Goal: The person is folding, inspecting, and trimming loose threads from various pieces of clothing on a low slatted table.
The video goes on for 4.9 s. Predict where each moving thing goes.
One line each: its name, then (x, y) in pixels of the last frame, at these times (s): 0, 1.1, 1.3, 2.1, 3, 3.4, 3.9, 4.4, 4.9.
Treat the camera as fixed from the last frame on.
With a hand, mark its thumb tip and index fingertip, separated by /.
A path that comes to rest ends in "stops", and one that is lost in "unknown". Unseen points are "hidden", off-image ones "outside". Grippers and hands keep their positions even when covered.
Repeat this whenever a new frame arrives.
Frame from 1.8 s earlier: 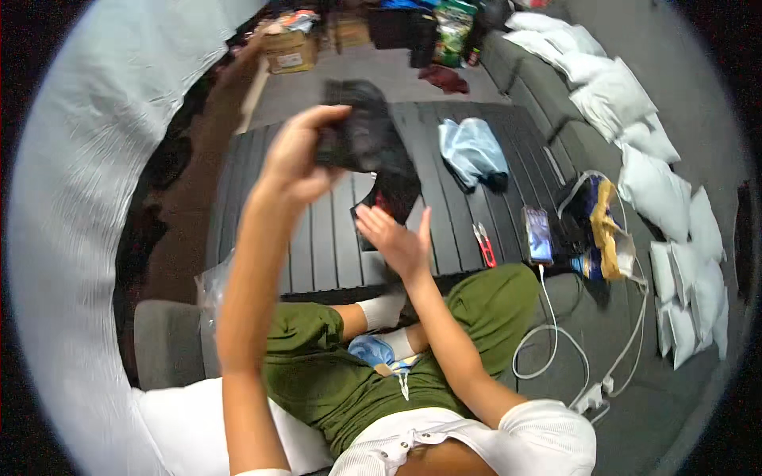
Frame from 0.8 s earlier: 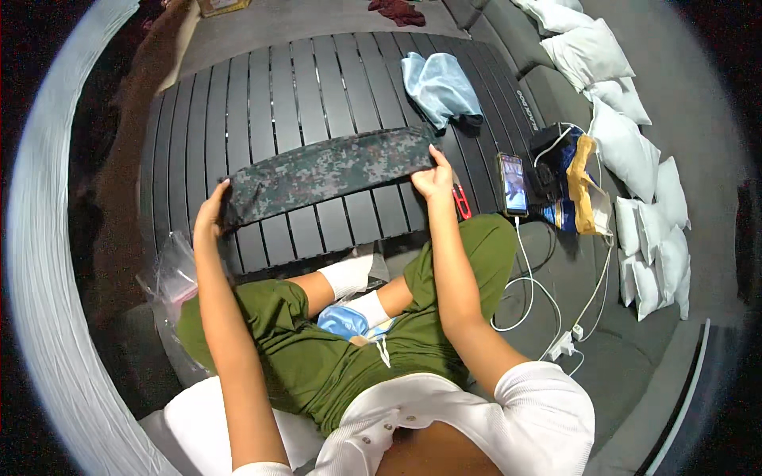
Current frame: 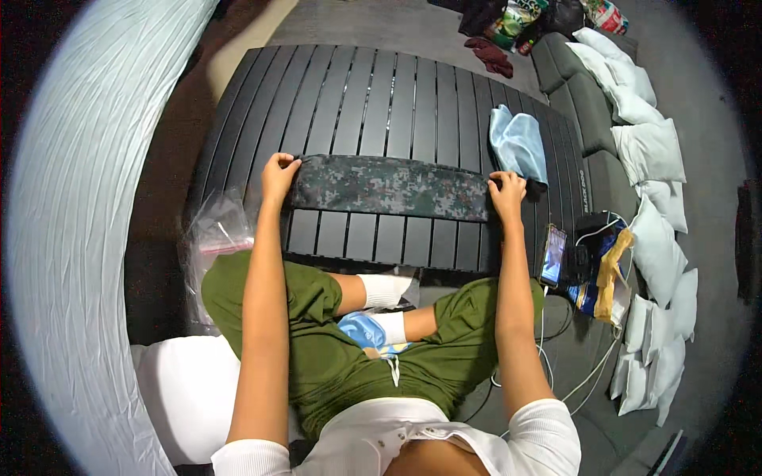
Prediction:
dark camouflage arm sleeve: (391, 187) (402, 188) (406, 188) (405, 190) (396, 188) (396, 188) (396, 188) (384, 187) (384, 188)
left hand: (299, 162)/(289, 158) (315, 171)/(308, 152) (318, 173)/(312, 153) unknown
right hand: (492, 183)/(494, 177) (489, 191)/(496, 178) (488, 189)/(495, 181) (498, 189)/(504, 171) (481, 200)/(497, 183) (543, 224)/(561, 234) (492, 190)/(504, 195) (485, 191)/(504, 190) (486, 198)/(499, 200)

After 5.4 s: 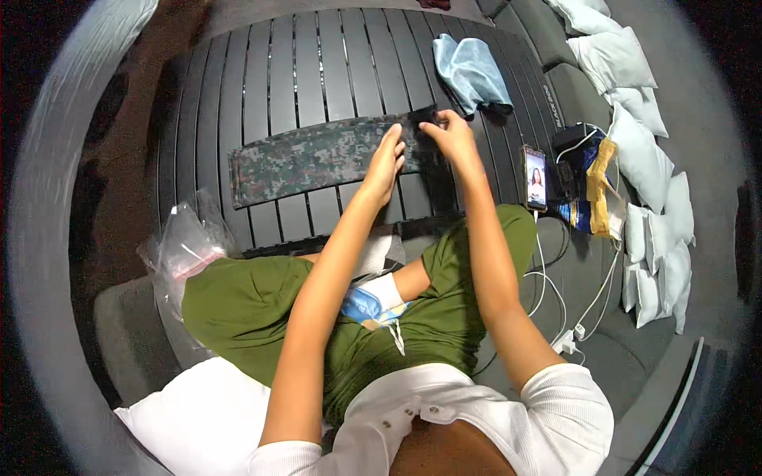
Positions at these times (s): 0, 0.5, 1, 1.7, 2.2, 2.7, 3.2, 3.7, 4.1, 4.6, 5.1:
dark camouflage arm sleeve: (333, 155) (320, 154) (310, 153) (300, 153) (299, 154) (299, 155) (300, 154) (299, 154) (299, 156) (292, 159) (346, 178)
left hand: (395, 127)/(396, 126) (360, 124)/(361, 125) (268, 148)/(261, 156) (249, 155)/(235, 155) (244, 156)/(238, 157) (243, 161)/(234, 157) (243, 160)/(237, 159) (239, 160)/(236, 158) (238, 164)/(233, 160) (287, 149)/(274, 134) (363, 156)/(368, 131)
right hand: (422, 124)/(439, 117) (399, 134)/(391, 127) (468, 161)/(461, 159) (448, 170)/(445, 168) (442, 175)/(440, 172) (440, 176)/(438, 173) (441, 175)/(439, 172) (441, 175)/(438, 172) (427, 174)/(426, 169) (330, 155)/(324, 127) (396, 233)/(395, 198)

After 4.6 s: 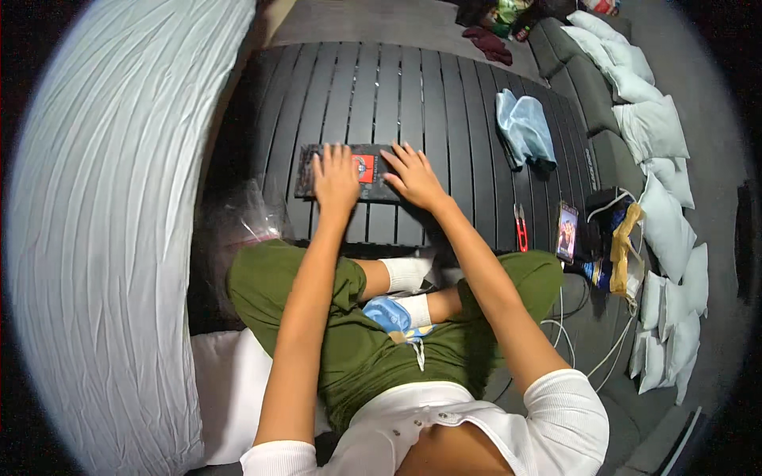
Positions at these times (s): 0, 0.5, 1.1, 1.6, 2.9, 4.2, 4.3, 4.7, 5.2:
dark camouflage arm sleeve: (355, 173) (403, 200) (407, 199) (409, 199) (407, 188) (405, 196) (411, 200) (423, 174) (431, 186)
left hand: (352, 162)/(344, 146) (419, 185)/(427, 164) (390, 262)/(416, 221) (394, 234)/(407, 220) (379, 160)/(368, 169) (384, 181)/(377, 170) (389, 181)/(382, 172) (411, 162)/(414, 148) (406, 208)/(411, 198)
right hand: (390, 177)/(389, 152) (434, 259)/(441, 227) (436, 253)/(427, 217) (442, 232)/(439, 220) (434, 169)/(438, 177) (414, 177)/(407, 159) (417, 182)/(414, 166) (444, 169)/(441, 157) (452, 214)/(449, 200)

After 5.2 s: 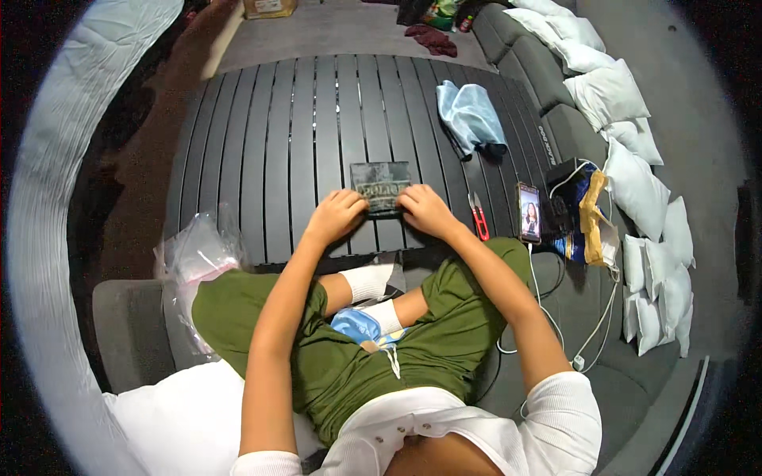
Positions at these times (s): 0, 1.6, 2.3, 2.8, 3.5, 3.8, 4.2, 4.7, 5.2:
small clear plastic bag: hidden hidden hidden hidden (204, 236) (223, 189) (372, 205) (429, 301) (438, 298)
left hand: (359, 214)/(362, 203) (366, 219)/(368, 210) (193, 237)/(187, 227) (234, 313)/(224, 302) (196, 268)/(200, 262) (195, 247)/(176, 226) (291, 172)/(313, 170) (380, 246)/(391, 238) (441, 298)/(415, 249)
right hand: (407, 212)/(401, 199) (414, 216)/(411, 205) (301, 219)/(292, 215) (193, 247)/(184, 234) (203, 207)/(202, 194) (252, 157)/(261, 136) (392, 179)/(387, 178) (429, 245)/(427, 246) (429, 249)/(435, 248)

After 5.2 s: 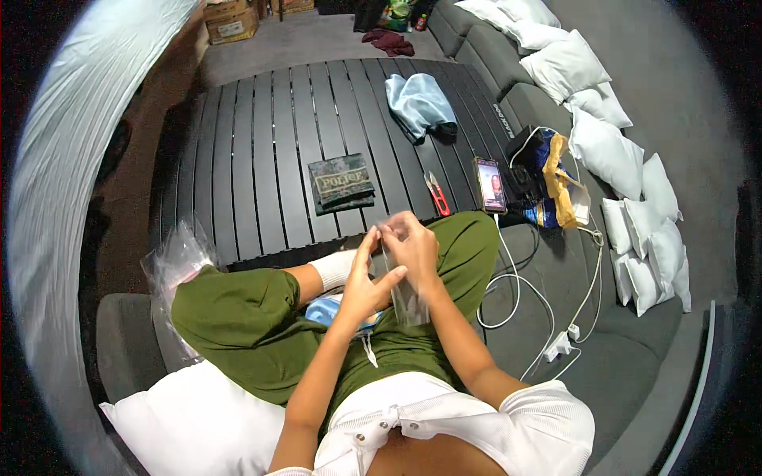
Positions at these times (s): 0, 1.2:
small clear plastic bag: (401, 274) (368, 329)
left hand: (402, 271)/(372, 228) (328, 302)/(335, 287)
right hand: (386, 227)/(394, 226) (379, 274)/(378, 277)

